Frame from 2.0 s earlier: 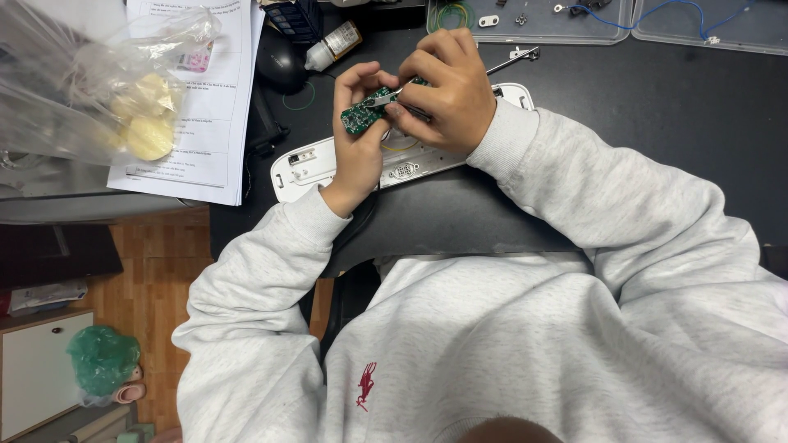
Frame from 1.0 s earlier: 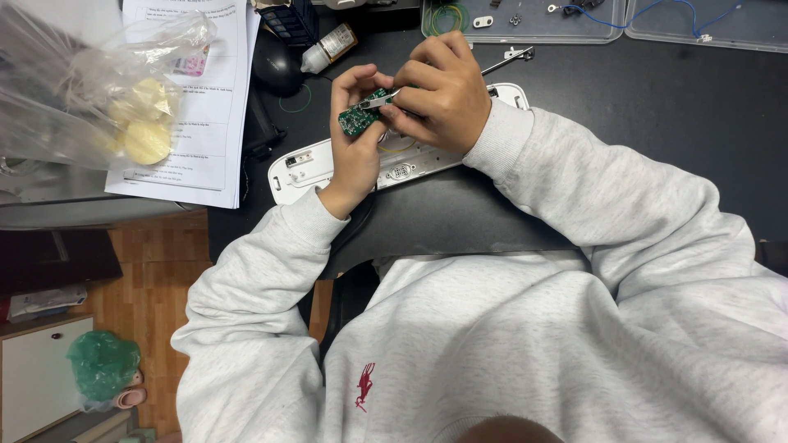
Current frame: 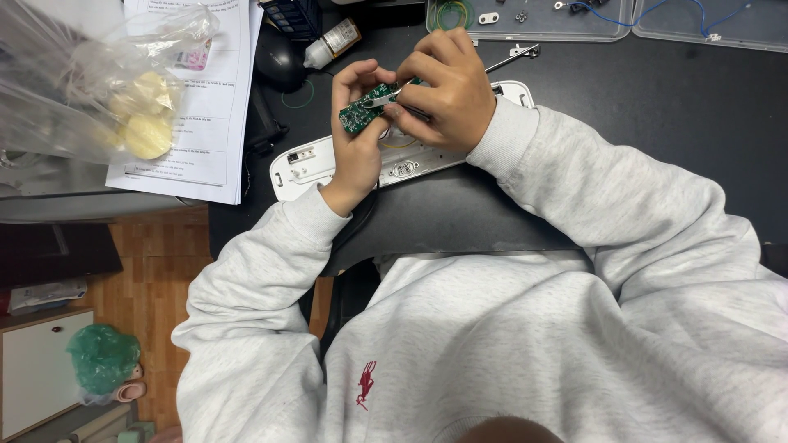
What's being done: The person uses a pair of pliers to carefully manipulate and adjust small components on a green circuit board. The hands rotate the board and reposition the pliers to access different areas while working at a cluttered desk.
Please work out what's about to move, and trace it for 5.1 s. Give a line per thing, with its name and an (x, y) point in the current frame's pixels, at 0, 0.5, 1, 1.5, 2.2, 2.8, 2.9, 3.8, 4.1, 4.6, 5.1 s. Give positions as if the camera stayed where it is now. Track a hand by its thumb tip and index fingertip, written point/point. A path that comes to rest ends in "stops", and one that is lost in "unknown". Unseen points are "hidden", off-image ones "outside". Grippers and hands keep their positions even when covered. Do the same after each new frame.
green circuit board: (388, 91) (388, 91) (387, 90) (388, 89) (380, 91) (373, 87) (373, 83) (357, 78) (358, 77) (359, 79) (364, 78)
small metal pliers: (393, 97) (394, 97) (395, 98) (390, 96) (386, 106) (383, 114) stops
left hand: (391, 113)/(375, 69) (392, 112)/(376, 70) (393, 108)/(376, 70) (398, 102)/(377, 70) (393, 104)/(374, 71) (379, 103)/(367, 55) (381, 105)/(361, 53) (366, 93)/(343, 53) (368, 91)/(349, 55) (369, 91)/(356, 57) (372, 92)/(365, 63)
right hand: (379, 103)/(407, 103) (380, 104)/(403, 102) (382, 104)/(409, 102) (389, 103)/(402, 94) (382, 112)/(401, 106) (382, 130)/(394, 116) (385, 131)/(395, 118) (381, 142)/(397, 123) (380, 145)/(395, 125) (379, 145)/(395, 125) (394, 133)/(394, 119)

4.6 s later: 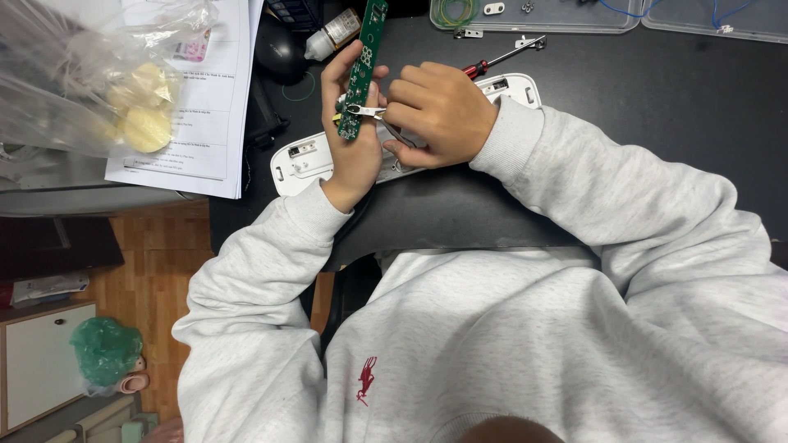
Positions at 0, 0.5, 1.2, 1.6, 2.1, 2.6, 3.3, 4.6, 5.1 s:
small metal pliers: (380, 113) (383, 110) (387, 108) (387, 106) (388, 105) (391, 107) (390, 106) (384, 99) (384, 97)
left hand: (372, 83)/(359, 47) (376, 83)/(368, 53) (376, 87)/(367, 53) (377, 86)/(370, 52) (381, 107)/(374, 54) (383, 107)/(378, 56) (379, 100)/(372, 54) (377, 94)/(366, 55) (382, 92)/(365, 56)
right hand: (382, 139)/(399, 118) (398, 127)/(398, 112) (391, 121)/(410, 116) (394, 120)/(409, 117) (394, 122)/(408, 118) (395, 120)/(403, 116) (386, 122)/(389, 110) (381, 107)/(396, 96) (382, 99)/(400, 92)

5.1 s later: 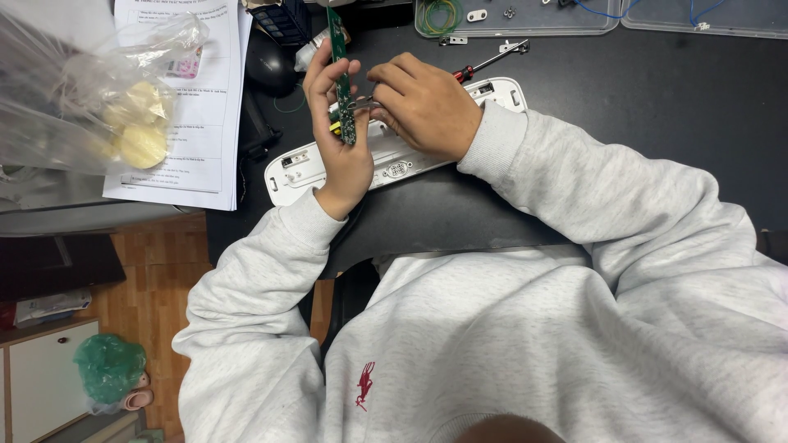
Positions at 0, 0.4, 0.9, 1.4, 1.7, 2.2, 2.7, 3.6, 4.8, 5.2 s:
right hand: (368, 107)/(385, 99) (368, 111)/(380, 99) (370, 117)/(372, 104) stops

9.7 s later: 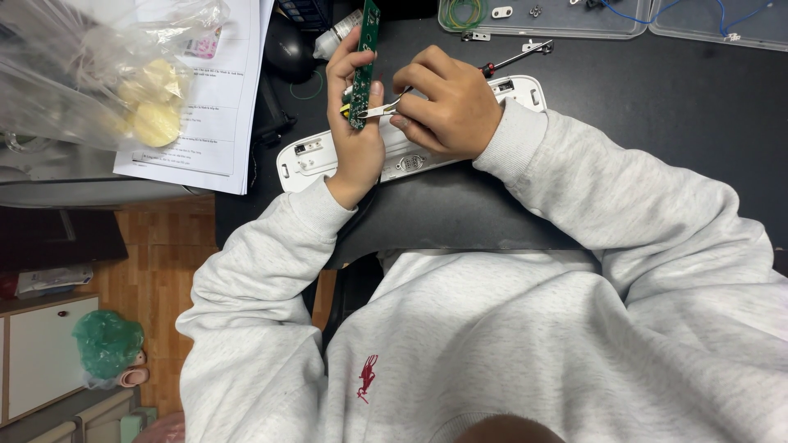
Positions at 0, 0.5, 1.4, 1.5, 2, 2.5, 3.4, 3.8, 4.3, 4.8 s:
left hand: (376, 81)/(374, 58) (376, 81)/(372, 58) (377, 81)/(374, 59) (376, 83)/(375, 60) (377, 84)/(375, 75) stops
right hand: (390, 111)/(411, 109) (390, 114)/(405, 108) (394, 107)/(403, 100) (397, 104)/(403, 100) (398, 98)/(408, 98) (400, 101)/(409, 104) (397, 108)/(412, 105) stops

